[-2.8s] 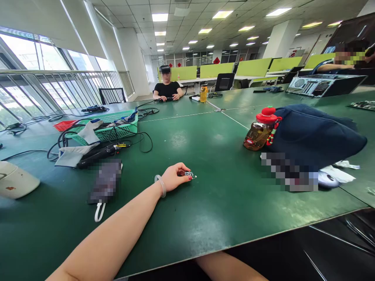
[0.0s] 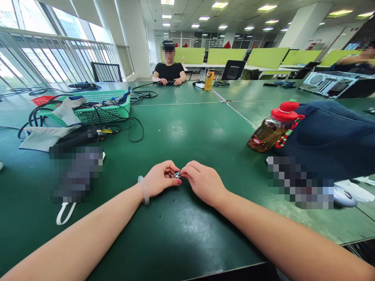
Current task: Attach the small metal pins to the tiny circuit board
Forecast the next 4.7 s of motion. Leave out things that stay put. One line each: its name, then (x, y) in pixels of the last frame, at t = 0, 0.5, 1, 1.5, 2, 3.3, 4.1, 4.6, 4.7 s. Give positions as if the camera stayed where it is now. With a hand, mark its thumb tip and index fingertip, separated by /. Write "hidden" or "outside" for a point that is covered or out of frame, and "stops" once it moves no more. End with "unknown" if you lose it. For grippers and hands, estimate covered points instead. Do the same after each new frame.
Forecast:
left hand: (184, 183)/(178, 175) (183, 181)/(179, 173) (182, 177)/(185, 171) (120, 160)/(124, 156) (120, 154)/(125, 153) (179, 170)/(181, 169) (179, 177)/(184, 168) stops
right hand: (184, 173)/(182, 175) (185, 175)/(184, 170) (178, 181)/(183, 179) (193, 162)/(193, 167) (191, 165)/(191, 171) (186, 179)/(180, 174) (185, 173)/(182, 176) stops

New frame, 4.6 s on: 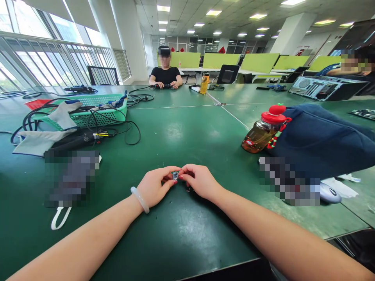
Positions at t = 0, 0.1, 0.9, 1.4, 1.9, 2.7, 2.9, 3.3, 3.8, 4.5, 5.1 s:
left hand: (176, 180)/(181, 171) (175, 181)/(182, 171) (174, 182)/(180, 168) (172, 183)/(179, 170) (175, 180)/(176, 173) (177, 184)/(176, 178) (178, 185)/(176, 180) (176, 185)/(174, 178) (176, 185)/(173, 178) (179, 184)/(172, 177) (177, 180)/(172, 172)
right hand: (180, 176)/(178, 178) (180, 176)/(179, 179) (179, 177)/(178, 180) (182, 176)/(177, 176) (183, 175)/(182, 176) (178, 179)/(176, 181) (177, 180)/(176, 182) (184, 181)/(184, 179) (182, 176)/(178, 179) (179, 178)/(173, 176) (182, 191)/(181, 187)

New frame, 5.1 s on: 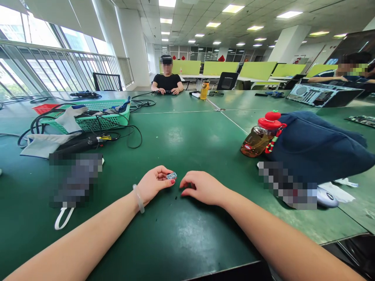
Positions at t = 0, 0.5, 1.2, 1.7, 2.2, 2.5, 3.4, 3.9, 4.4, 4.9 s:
tiny blue circuit board: (171, 176) (173, 178) (172, 179) (171, 181) (171, 177) (172, 180) (175, 184) stops
left hand: (177, 182)/(172, 175) (178, 185)/(172, 177) (179, 186)/(173, 179) (177, 188)/(173, 180) (177, 182)/(172, 177) (179, 186)/(174, 179) (180, 193)/(176, 183) stops
right hand: (182, 193)/(180, 189) (179, 196)/(178, 190) (181, 181)/(177, 182) (179, 185)/(174, 185) (187, 204)/(183, 187) (186, 196)/(186, 192) (185, 183)/(185, 186) (184, 179)/(181, 182) (182, 177)/(181, 179) (182, 175)/(181, 180)

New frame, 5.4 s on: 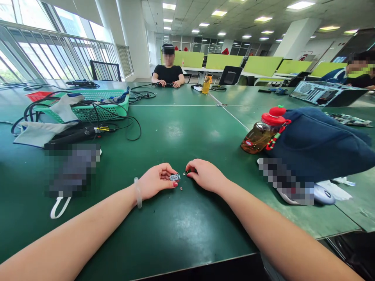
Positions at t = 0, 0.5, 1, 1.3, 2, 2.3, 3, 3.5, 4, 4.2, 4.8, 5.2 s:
small metal pin: (181, 189) (181, 189) (181, 189) (181, 188) (182, 187) (181, 184) (180, 179) (179, 175) hidden hidden hidden hidden
right hand: (189, 174)/(188, 173) (191, 170)/(190, 174) (189, 175)/(189, 178) (181, 191)/(184, 191) (185, 185)/(184, 185) (182, 184)/(183, 187) (181, 186)/(183, 186) (182, 174)/(181, 177) (177, 177)/(178, 179) (187, 175)/(190, 175) (189, 175)/(190, 175) (191, 170)/(191, 173)

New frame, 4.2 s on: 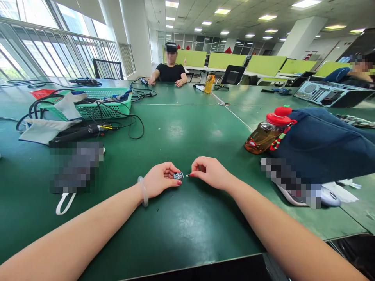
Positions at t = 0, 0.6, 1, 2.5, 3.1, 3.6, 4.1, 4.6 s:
tiny blue circuit board: (178, 176) (178, 175) (178, 175) (177, 173) (171, 171) hidden hidden hidden
left hand: (182, 185)/(179, 175) (183, 184)/(179, 174) (183, 183)/(179, 174) (181, 178)/(181, 169) (174, 173)/(178, 167) (123, 156)/(127, 155) (129, 150)/(130, 149) (183, 171)/(185, 168)
right hand: (190, 174)/(193, 174) (192, 174)/(193, 174) (194, 170)/(194, 172) (182, 177)/(183, 173) (173, 181)/(182, 179) (190, 163)/(192, 170) (190, 165)/(190, 171) (182, 175)/(181, 169)

